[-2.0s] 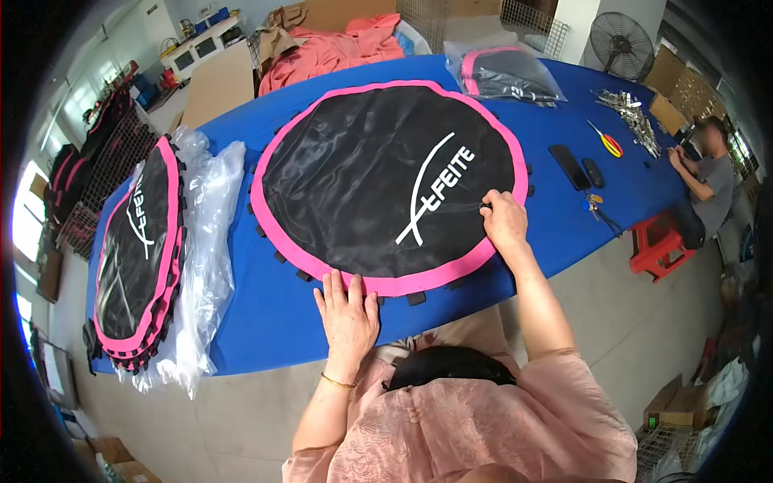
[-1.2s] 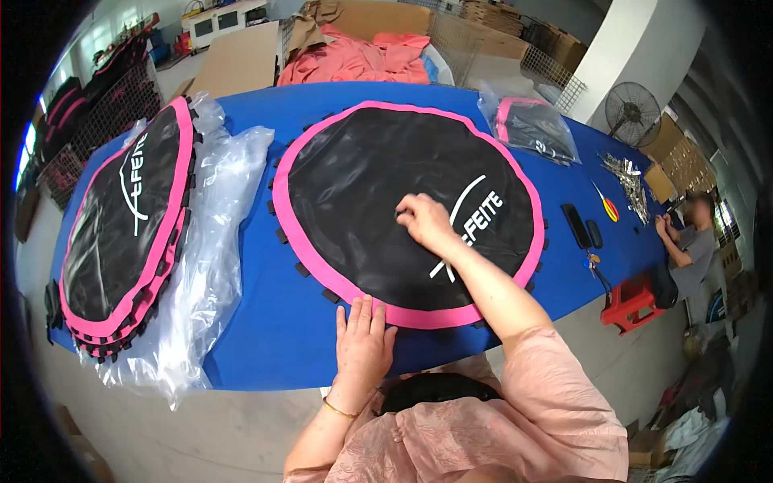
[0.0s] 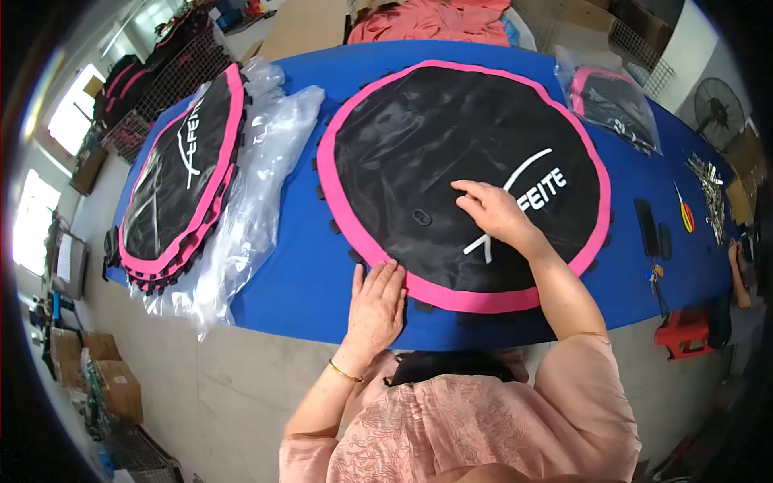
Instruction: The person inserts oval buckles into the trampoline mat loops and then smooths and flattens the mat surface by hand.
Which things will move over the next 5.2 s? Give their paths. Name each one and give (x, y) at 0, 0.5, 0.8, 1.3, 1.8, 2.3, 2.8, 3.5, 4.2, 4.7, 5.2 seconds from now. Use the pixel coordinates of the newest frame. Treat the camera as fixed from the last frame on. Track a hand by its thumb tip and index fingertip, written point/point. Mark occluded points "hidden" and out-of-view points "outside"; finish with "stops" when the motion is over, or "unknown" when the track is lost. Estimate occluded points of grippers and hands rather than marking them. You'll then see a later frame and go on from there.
left hand: (403, 291)/(401, 269) (436, 235)/(422, 209) (439, 204)/(426, 183) (396, 173)/(386, 158) (364, 173)/(359, 160) (416, 227)/(411, 202) (444, 171)/(440, 152) (435, 153)/(433, 137) (406, 240)/(410, 213) (425, 226)/(428, 202) (376, 223)/(378, 201)
right hand: (461, 200)/(457, 185) (526, 180)/(527, 171) stops

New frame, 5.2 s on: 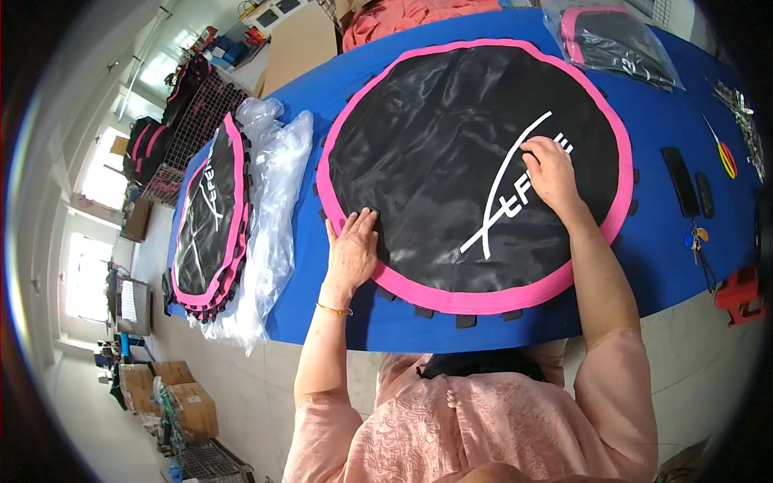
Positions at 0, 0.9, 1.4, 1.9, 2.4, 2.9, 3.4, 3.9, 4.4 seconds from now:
small black oval buckle: hidden hidden hidden (477, 197) (476, 168) (474, 141) (458, 132) (503, 109) (494, 133)
left hand: (372, 234)/(372, 212) (411, 237)/(405, 214) (480, 227)/(480, 201) (418, 266)/(399, 233) (414, 296)/(390, 267) unknown
right hand: (528, 156)/(526, 146) (527, 156)/(525, 146) (525, 159)/(524, 148) (512, 165)/(514, 153) (500, 165)/(496, 159) (474, 145)/(472, 139) (458, 130)/(456, 124) (503, 111)/(502, 102) (494, 136)/(493, 125)

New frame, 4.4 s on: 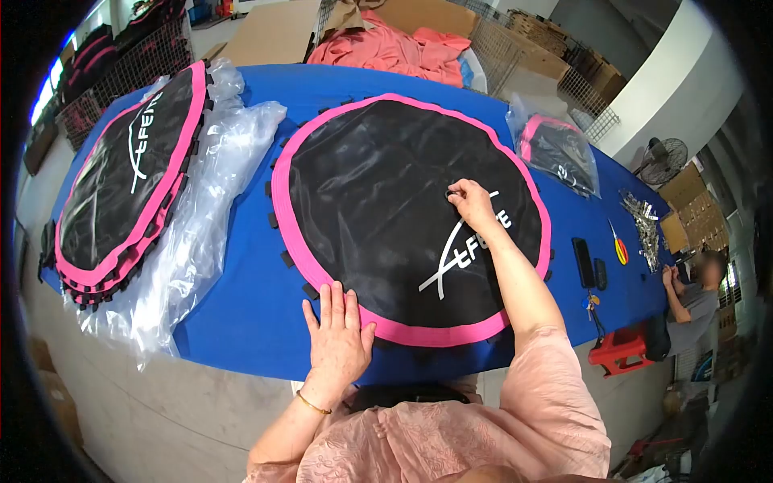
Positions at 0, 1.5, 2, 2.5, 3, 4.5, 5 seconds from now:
small black oval buckle: (451, 194) (338, 243) (323, 251) (344, 266) (372, 287) (415, 284) (396, 307)
right hand: (451, 198)/(452, 188) (339, 247)/(337, 237) (325, 252)/(322, 245) (347, 266)/(346, 256) (371, 289)/(377, 280) (415, 287)/(422, 278) (397, 309)/(404, 300)

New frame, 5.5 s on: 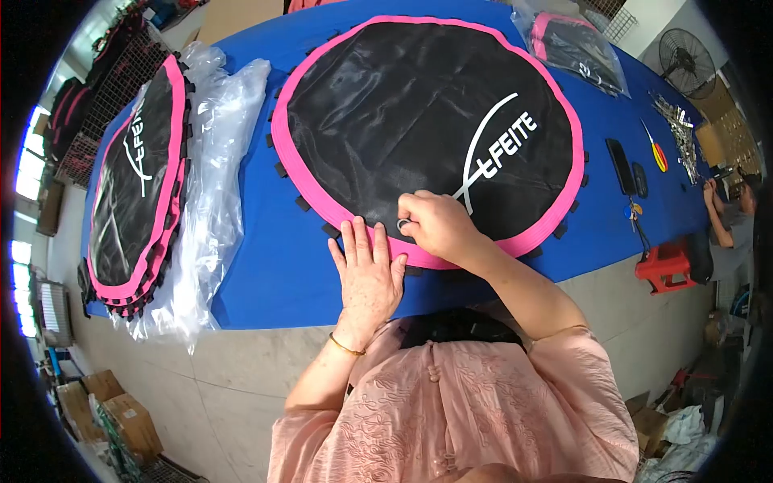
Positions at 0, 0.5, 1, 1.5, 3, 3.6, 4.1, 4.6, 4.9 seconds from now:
small black oval buckle: (403, 225) (370, 201) (426, 217) (438, 228) (419, 178) (458, 219) (446, 215) (439, 210) (453, 233)
right hand: (405, 226)/(410, 215) (371, 201)/(374, 192) (428, 219)/(433, 208) (441, 230)/(447, 220) (417, 180)/(423, 170) (459, 221)/(464, 212) (448, 218)/(448, 210) (442, 212)/(440, 204) (456, 232)/(454, 225)

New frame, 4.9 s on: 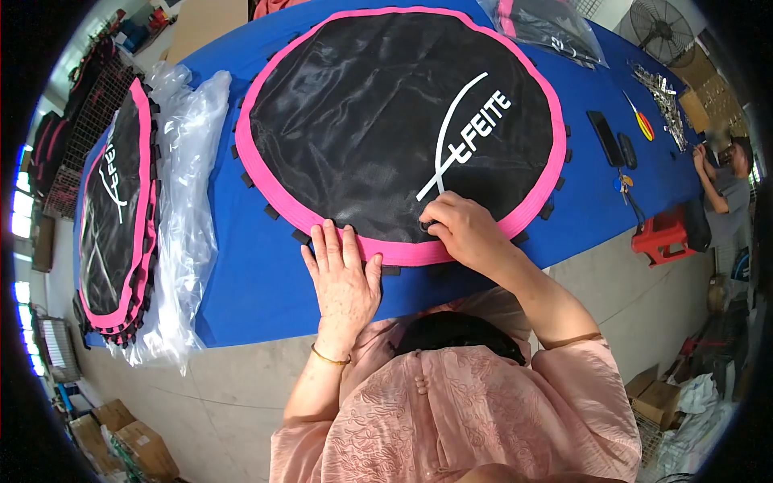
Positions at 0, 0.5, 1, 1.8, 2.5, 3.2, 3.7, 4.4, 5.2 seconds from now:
small black oval buckle: (429, 226) (389, 211) (356, 200) (463, 202) (438, 220) (434, 218) (438, 220) (434, 224) (495, 154)
right hand: (431, 224)/(429, 217) (394, 211)/(391, 204) (359, 198)/(357, 193) (463, 206)/(463, 197) (444, 223)/(438, 212) (442, 223)/(433, 213) (445, 221)/(437, 212) (439, 227)/(434, 215) (494, 155)/(498, 149)

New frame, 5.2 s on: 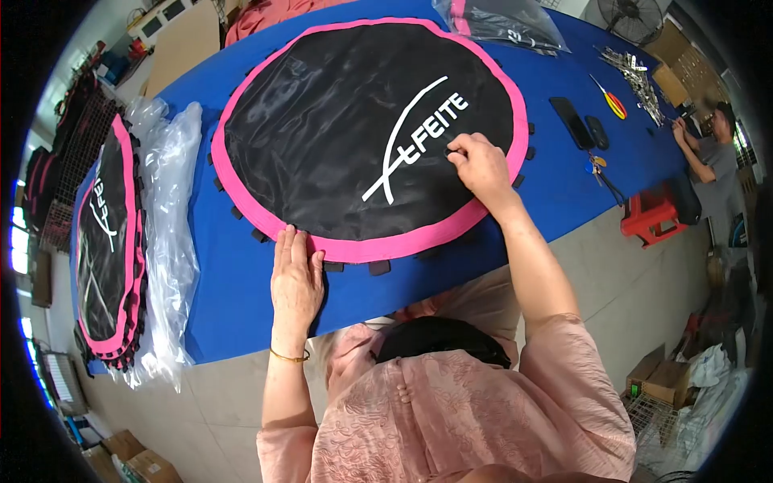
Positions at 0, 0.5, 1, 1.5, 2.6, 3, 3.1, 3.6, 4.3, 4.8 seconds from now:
small black oval buckle: (451, 152) (438, 162) (485, 158) (380, 219) (348, 199) (339, 203) (324, 205) (296, 217) (335, 226) (344, 230)
left hand: (318, 251)/(302, 232) (345, 257)/(300, 231) (348, 261)/(300, 231) stops
right hand: (449, 154)/(453, 147) (439, 162)/(443, 154) (487, 162)/(491, 155) (384, 222)/(383, 212) (349, 201)/(350, 191) (340, 204)/(341, 194) (325, 205)/(325, 196) (300, 216)/(297, 213) (342, 227)/(338, 220) (350, 231)/(347, 225)

